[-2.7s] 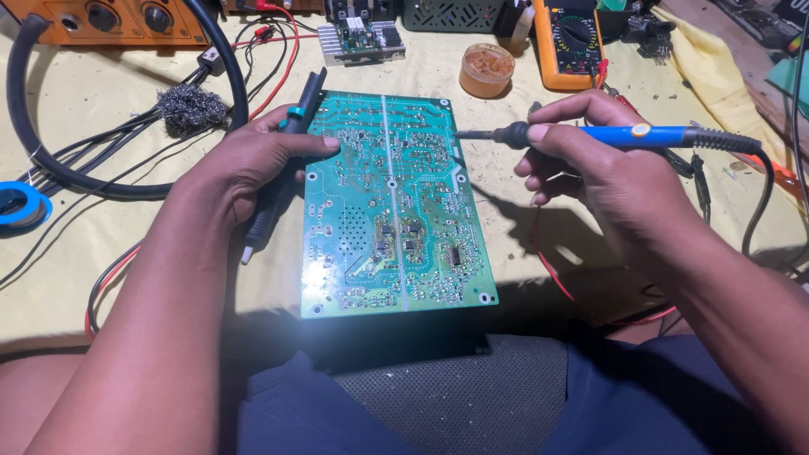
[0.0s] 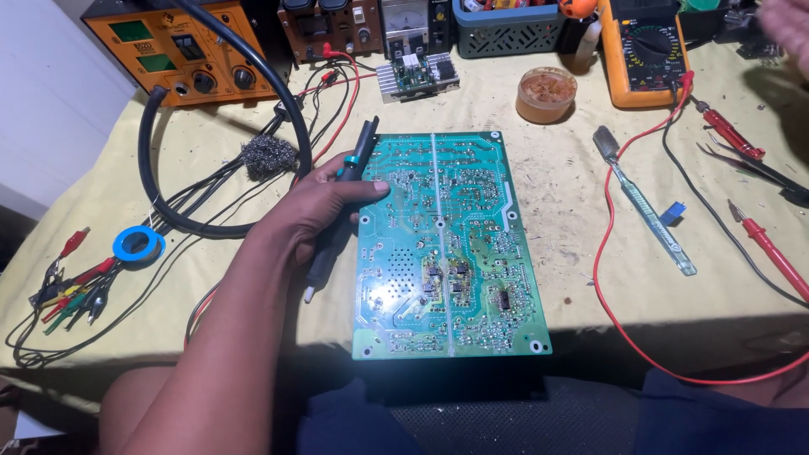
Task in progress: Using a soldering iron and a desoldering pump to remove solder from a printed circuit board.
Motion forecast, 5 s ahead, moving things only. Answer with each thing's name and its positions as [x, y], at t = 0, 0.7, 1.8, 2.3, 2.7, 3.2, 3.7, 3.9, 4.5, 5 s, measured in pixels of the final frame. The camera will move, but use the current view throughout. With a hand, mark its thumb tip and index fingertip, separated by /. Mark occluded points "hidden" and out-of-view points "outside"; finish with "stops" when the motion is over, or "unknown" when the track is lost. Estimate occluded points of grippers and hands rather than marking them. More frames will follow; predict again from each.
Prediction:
green printed circuit board: [444, 239] [439, 229] [436, 228] [435, 226] [435, 227] [436, 230] [430, 226] [428, 225] [428, 223] [427, 218]
left hand: [387, 191]/[378, 160] [372, 192]/[364, 150] [373, 197]/[368, 154] [374, 199]/[371, 157] [375, 200]/[371, 158] [376, 200]/[370, 158] [371, 199]/[366, 157] [371, 197]/[364, 156] stops
right hand: [757, 26]/[758, 7] [504, 217]/[481, 193] [482, 219]/[461, 209] [487, 213]/[468, 205] [491, 219]/[472, 211] [490, 227]/[468, 205] [474, 225]/[458, 190] [470, 221]/[455, 193] [457, 226]/[451, 193] [454, 221]/[446, 200]

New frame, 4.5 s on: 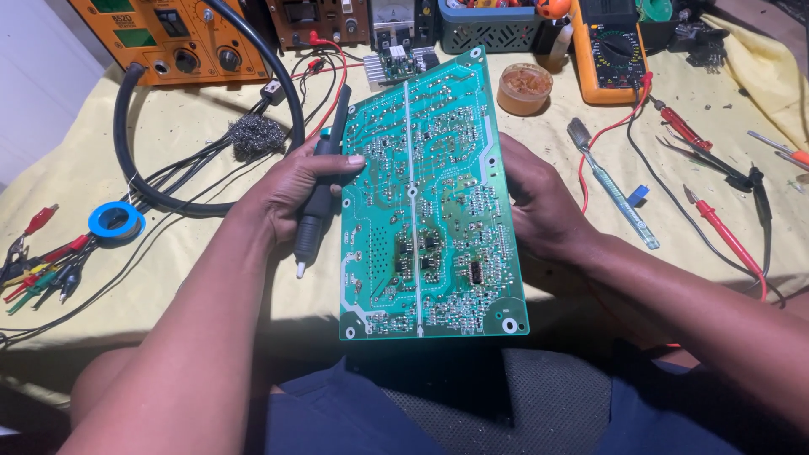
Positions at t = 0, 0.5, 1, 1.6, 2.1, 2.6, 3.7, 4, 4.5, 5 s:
right hand: [453, 200]/[448, 169] [451, 195]/[442, 176] [454, 204]/[448, 184] [494, 190]/[465, 150] [456, 177]/[442, 186] [459, 117]/[418, 169] [495, 97]/[450, 154] [495, 91]/[453, 136] [483, 169]/[445, 170] [534, 151]/[486, 153]

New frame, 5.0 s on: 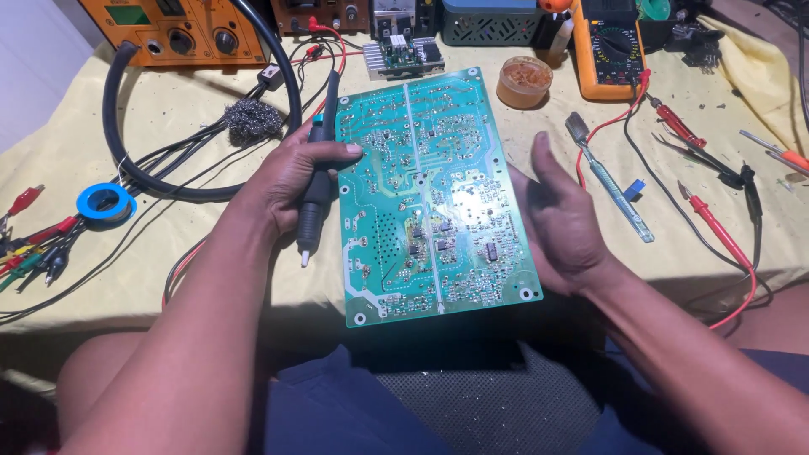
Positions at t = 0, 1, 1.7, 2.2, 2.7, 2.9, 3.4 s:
black and teal desoldering pump: [317, 172] [321, 176] [326, 178] [320, 192] [314, 238] [315, 235] [327, 218]
left hand: [359, 165]/[348, 124] [364, 161]/[350, 131] [368, 159]/[359, 140] [364, 182]/[355, 166] [363, 223]/[356, 216] [368, 218]/[361, 221] [379, 201]/[370, 200]
right hand: [532, 145]/[484, 146] [482, 189]/[473, 154] [501, 187]/[485, 166] [500, 183]/[480, 173] [493, 173]/[484, 157] [495, 139]/[491, 146] [493, 162]/[486, 170]

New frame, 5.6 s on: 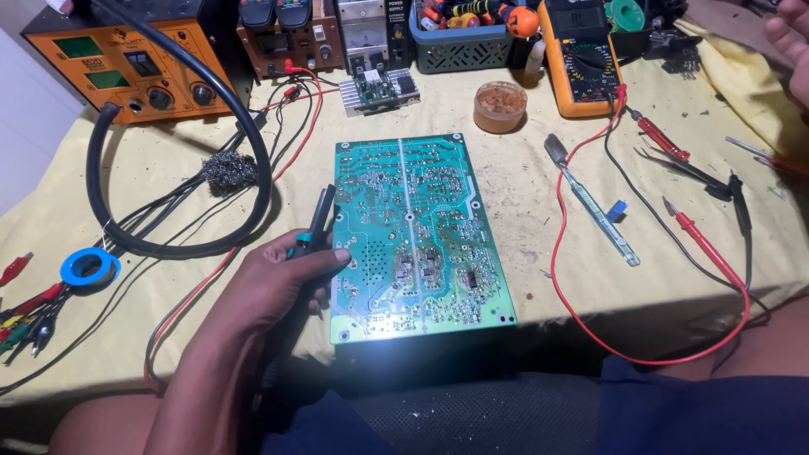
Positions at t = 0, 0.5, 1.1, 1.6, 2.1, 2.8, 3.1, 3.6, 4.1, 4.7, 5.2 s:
blue soldering iron: hidden [682, 119] [601, 167] [578, 170] [570, 172] [570, 171] [569, 169] [567, 171] [563, 165] [552, 153] [550, 141]

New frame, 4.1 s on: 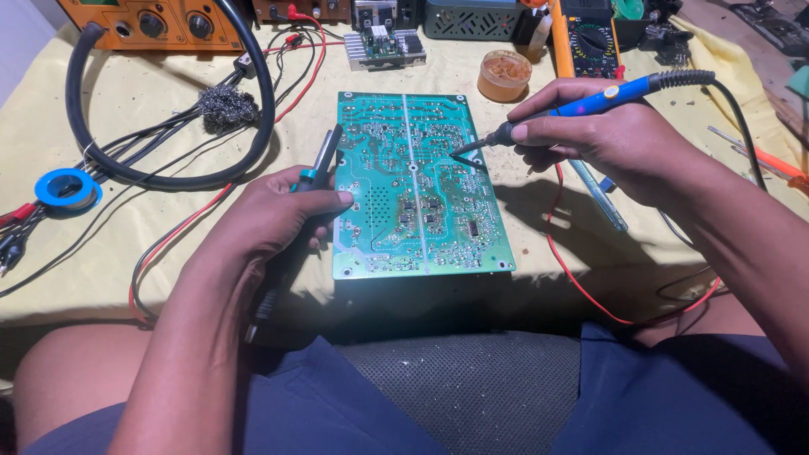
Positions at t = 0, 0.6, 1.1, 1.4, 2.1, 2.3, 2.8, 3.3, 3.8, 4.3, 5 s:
blue soldering iron: [580, 109] [573, 94] [569, 86] [568, 86] [586, 90] [578, 93] [578, 87] [575, 81] [573, 72] [576, 77] [572, 98]
left hand: [354, 201]/[334, 195] [355, 201]/[337, 190] [355, 204]/[338, 191] [354, 204]/[336, 191] [354, 203]/[336, 182] [352, 203]/[329, 167] [352, 204]/[336, 172] [357, 200]/[342, 187] [356, 203]/[337, 194] [354, 202]/[343, 178] [355, 203]/[339, 188]

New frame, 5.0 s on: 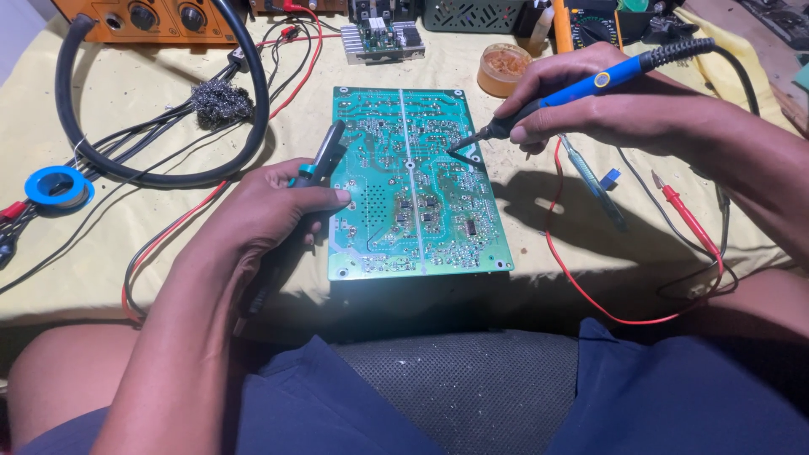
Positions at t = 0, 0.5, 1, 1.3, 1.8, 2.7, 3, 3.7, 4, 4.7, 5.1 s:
blue soldering iron: [573, 94] [579, 86] [580, 85] [580, 81] [570, 78] [593, 75] [587, 77] [590, 78] [591, 80] [589, 94] [586, 95]
left hand: [350, 201]/[335, 186] [349, 200]/[328, 190] [349, 201]/[329, 190] [351, 198]/[336, 186] [350, 200]/[334, 170] [350, 201]/[328, 182] [350, 201]/[332, 187] [350, 200]/[329, 192] [350, 201]/[327, 192] [349, 201]/[333, 172] [350, 201]/[333, 180]
right hand: [518, 137]/[499, 123] [520, 124]/[508, 111] [520, 125]/[509, 112] [521, 122]/[511, 112] [512, 128]/[498, 117] [530, 116]/[520, 105] [527, 119]/[516, 109] [529, 119]/[519, 109] [530, 121]/[520, 110] [532, 139]/[514, 117] [530, 141]/[510, 125]

